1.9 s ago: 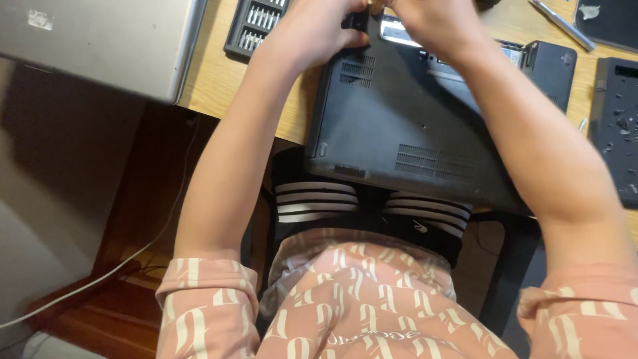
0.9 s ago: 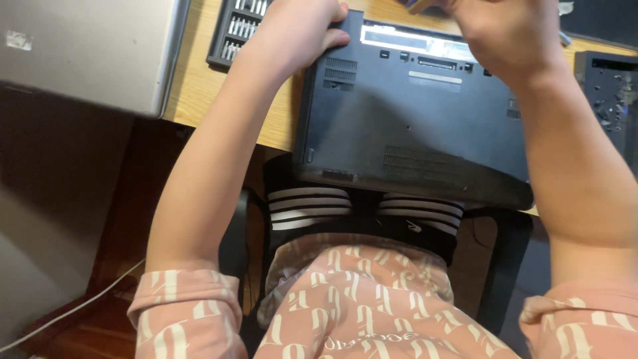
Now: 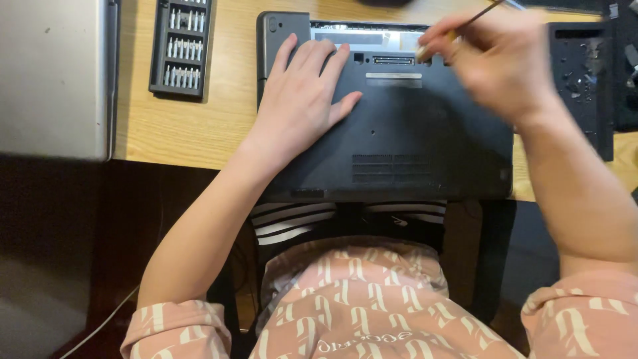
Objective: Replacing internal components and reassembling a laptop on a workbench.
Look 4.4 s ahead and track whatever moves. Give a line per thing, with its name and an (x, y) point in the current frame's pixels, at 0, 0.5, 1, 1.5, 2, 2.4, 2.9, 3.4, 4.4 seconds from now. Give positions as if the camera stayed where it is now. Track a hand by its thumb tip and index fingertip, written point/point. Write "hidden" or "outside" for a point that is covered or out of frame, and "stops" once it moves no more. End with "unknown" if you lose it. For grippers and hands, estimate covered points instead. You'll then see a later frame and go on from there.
yellow-handled screwdriver: (451, 36) (493, 52) (482, 84) (495, 129) (482, 127) (497, 130) (513, 72) (514, 37) (522, 17)
left hand: (356, 97)/(346, 47) (397, 155)/(382, 95) (396, 161)/(380, 126) (407, 165)/(390, 134) (404, 170)/(388, 139) (401, 174)/(384, 142) (406, 163)/(390, 128) (403, 156)/(388, 116) (403, 150)/(388, 107)
right hand: (427, 47)/(426, 44) (484, 58)/(487, 43) (528, 90)/(518, 96) (538, 153)/(555, 157) (546, 138)/(561, 152) (547, 122)/(573, 152) (556, 73)/(575, 99) (556, 19)/(565, 58) outside/(553, 24)

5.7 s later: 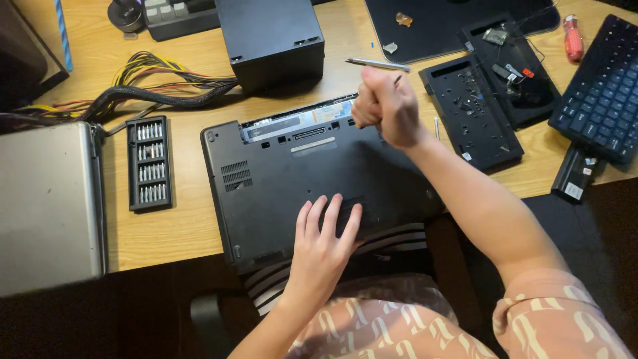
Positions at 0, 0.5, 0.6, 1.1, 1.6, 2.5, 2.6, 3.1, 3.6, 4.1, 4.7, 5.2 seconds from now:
yellow-handled screwdriver: (396, 84) (318, 138) (309, 139) (319, 160) (369, 146) (463, 121) (456, 118) (412, 115) stops
silver precision screwdriver: (379, 64) (379, 64) (379, 64) (379, 64) (379, 64) (379, 64) (379, 64) (379, 64) (366, 66) (347, 221) (352, 243) (361, 251)
left hand: (357, 239)/(356, 205) (355, 240)/(354, 204) (354, 239)/(353, 204) (342, 233)/(354, 201) (345, 230)/(357, 198) (350, 236)/(354, 201) (353, 239)/(353, 201) (352, 236)/(353, 200) (355, 239)/(350, 204) (325, 230)/(319, 218) (322, 245)/(319, 246) (336, 245)/(327, 253)
right hand: (367, 74)/(386, 113) (292, 130)/(324, 155) (281, 134)/(316, 160) (290, 160)/(325, 179) (397, 135)/(417, 168) (441, 117)/(444, 139) (442, 93)/(437, 88) (428, 71)/(426, 64) (374, 68)/(382, 61) (365, 220)/(358, 210) (361, 255)/(362, 234) (363, 260)/(364, 241)

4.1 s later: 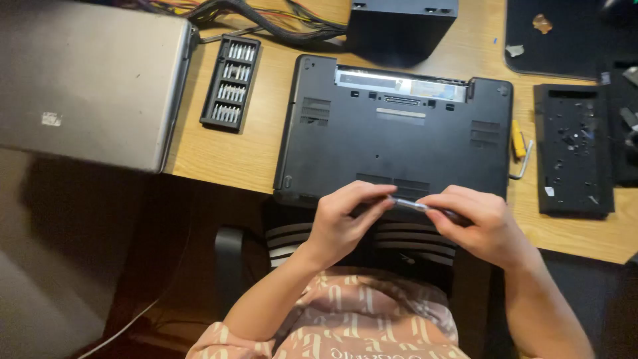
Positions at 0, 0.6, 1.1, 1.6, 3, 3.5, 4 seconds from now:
silver precision screwdriver: (419, 206) (422, 234) (430, 244) outside hidden (611, 82) (621, 74)
left hand: (391, 208)/(390, 194) (376, 223)/(372, 222) (391, 228)/(379, 232) (439, 213)/(449, 166) (439, 213)/(453, 170) unknown
right hand: (430, 214)/(426, 202) (417, 246)/(426, 226) (417, 252)/(425, 234) (608, 165)/(607, 167) unknown

